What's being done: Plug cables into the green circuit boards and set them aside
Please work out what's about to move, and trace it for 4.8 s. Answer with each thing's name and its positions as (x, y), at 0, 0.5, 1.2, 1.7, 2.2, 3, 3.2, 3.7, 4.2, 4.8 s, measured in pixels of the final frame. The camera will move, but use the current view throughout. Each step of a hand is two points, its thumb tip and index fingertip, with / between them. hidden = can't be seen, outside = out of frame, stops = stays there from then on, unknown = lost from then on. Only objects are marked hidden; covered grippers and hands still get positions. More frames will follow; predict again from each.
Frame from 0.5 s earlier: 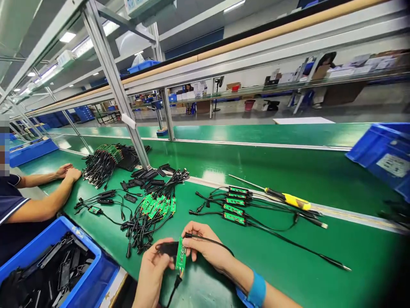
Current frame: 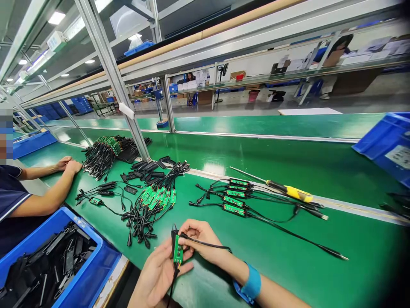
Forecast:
black plastic casing shell: (174, 242) (177, 240) (177, 245) (180, 244) (171, 242) (178, 252) (179, 252) (182, 255) (181, 256) (178, 257)
green circuit board with black cables: (179, 250) (179, 248) (179, 248) (182, 243) (170, 241) (178, 250) (178, 249) (181, 252) stops
left hand: (174, 244)/(181, 236) (176, 244)/(182, 239) (183, 248)/(186, 239) (182, 248)/(183, 244) (169, 240)/(173, 234) (171, 247)/(180, 246) (171, 247)/(179, 247) (173, 249)/(182, 247) (173, 254)/(182, 246) (164, 254)/(171, 253)

